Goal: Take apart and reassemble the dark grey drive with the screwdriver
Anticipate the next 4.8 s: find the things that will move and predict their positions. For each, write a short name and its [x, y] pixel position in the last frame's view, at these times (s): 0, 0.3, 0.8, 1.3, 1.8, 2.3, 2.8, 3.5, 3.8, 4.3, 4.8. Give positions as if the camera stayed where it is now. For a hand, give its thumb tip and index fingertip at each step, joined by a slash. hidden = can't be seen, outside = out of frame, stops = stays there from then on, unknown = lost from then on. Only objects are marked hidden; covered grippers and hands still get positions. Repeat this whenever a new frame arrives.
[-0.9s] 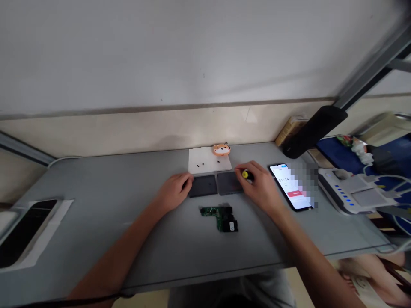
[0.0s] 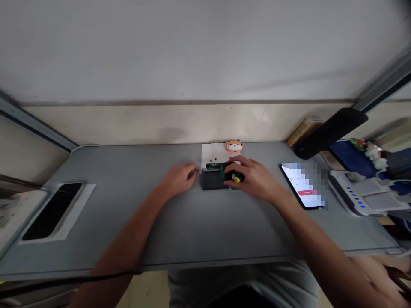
black and yellow screwdriver: [238, 178] [237, 180] [232, 185] [231, 184] [294, 153] [261, 157] [260, 158] [256, 158] [259, 158] stops
green circuit board: [222, 169] [221, 173] [217, 176] [218, 176] [224, 176] [222, 180] [222, 181] [224, 180] stops
black drive base tray: [214, 181] [214, 181] [212, 180] [214, 181] [222, 179] [220, 182] [220, 183] [221, 182] [221, 182] [221, 181] [223, 180]
left hand: [194, 172]/[198, 173] [196, 173]/[200, 175] [199, 174]/[201, 175] [200, 173]/[203, 175] [225, 177]/[227, 165] [222, 188]/[228, 168] [222, 187]/[228, 172] [223, 186]/[227, 172] [223, 187]/[227, 172] [223, 186]/[226, 172] [223, 172]/[223, 169]
right hand: [226, 182]/[224, 175] [226, 182]/[223, 174] [222, 186]/[219, 178] [222, 187]/[220, 179] [315, 137]/[288, 149] [258, 147]/[254, 157] [255, 149]/[250, 157] [258, 144]/[250, 158] [260, 142]/[253, 157] [268, 145]/[257, 156] [265, 142]/[254, 159]

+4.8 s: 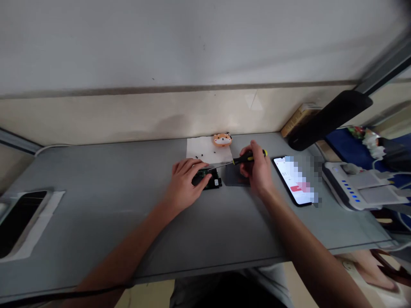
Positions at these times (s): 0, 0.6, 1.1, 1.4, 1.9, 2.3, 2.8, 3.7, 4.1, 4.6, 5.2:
black and yellow screwdriver: [247, 157] [248, 159] [247, 159] [243, 159] [244, 157] [247, 158] [239, 165] [231, 163] [224, 159] [233, 158] [239, 155]
left hand: [207, 173]/[208, 167] [206, 170]/[207, 172] [206, 171]/[207, 171] [206, 172]/[207, 172] [205, 171]/[207, 172] [210, 178]/[208, 160] [212, 188]/[213, 165] [211, 186]/[214, 171] [211, 187]/[213, 173] [211, 186]/[213, 173] [207, 174]/[208, 176]
right hand: [252, 137]/[242, 156] [252, 137]/[242, 157] [251, 138]/[243, 157] [244, 140]/[242, 156] [247, 137]/[242, 155] [251, 140]/[247, 156] [232, 153]/[238, 166] [215, 157]/[226, 165] [208, 151]/[219, 160] [220, 148]/[229, 159] [234, 140]/[239, 155]

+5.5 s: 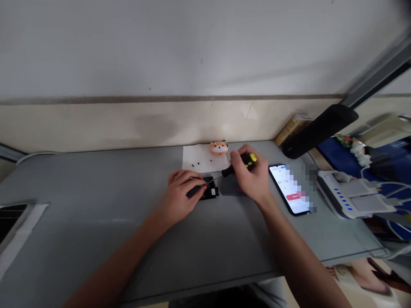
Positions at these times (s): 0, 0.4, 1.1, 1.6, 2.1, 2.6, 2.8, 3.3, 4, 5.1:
black and yellow screwdriver: [237, 165] [241, 165] [231, 170] [233, 170] [234, 171] [235, 172] [236, 171] [234, 172] [230, 177] [229, 175]
left hand: [204, 184]/[206, 185] [208, 187]/[210, 189] [208, 196]/[210, 175] [207, 195]/[210, 176] [206, 195]/[211, 178] [199, 188]/[201, 175] [185, 178]/[186, 179] [187, 182]/[188, 185] [207, 195]/[208, 177] [208, 196]/[206, 183]
right hand: [230, 151]/[234, 164] [234, 154]/[236, 164] [221, 160]/[226, 168] [225, 160]/[230, 169] [230, 158]/[233, 169] [232, 158]/[233, 169] [233, 157]/[234, 169] [231, 159]/[232, 171] [225, 164]/[229, 174] [223, 163]/[226, 173]

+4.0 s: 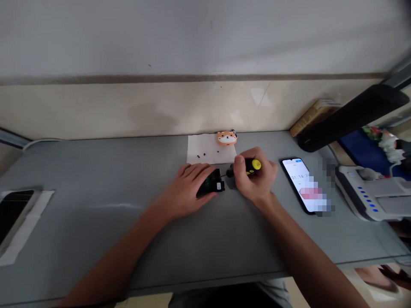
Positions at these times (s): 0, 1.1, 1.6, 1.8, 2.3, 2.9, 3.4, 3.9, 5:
black and yellow screwdriver: [241, 169] [241, 168] [238, 167] [235, 163] [237, 158] [240, 160] [246, 158] [241, 154] [247, 160]
green circuit board: [213, 182] [212, 180] [213, 181] [214, 181] [214, 181] [214, 182] [220, 181] stops
left hand: [214, 188]/[215, 168] [214, 189]/[213, 175] [214, 188]/[212, 178] [214, 188]/[213, 181] [214, 187]/[213, 180] [213, 188]/[213, 179] [221, 187]/[219, 180] stops
right hand: [237, 155]/[240, 167] [234, 154]/[237, 166] [228, 156]/[233, 166] [220, 155]/[230, 164] [222, 150]/[223, 151] [238, 143]/[240, 151] [244, 143]/[244, 155] [246, 139]/[240, 152] [244, 139]/[251, 151]

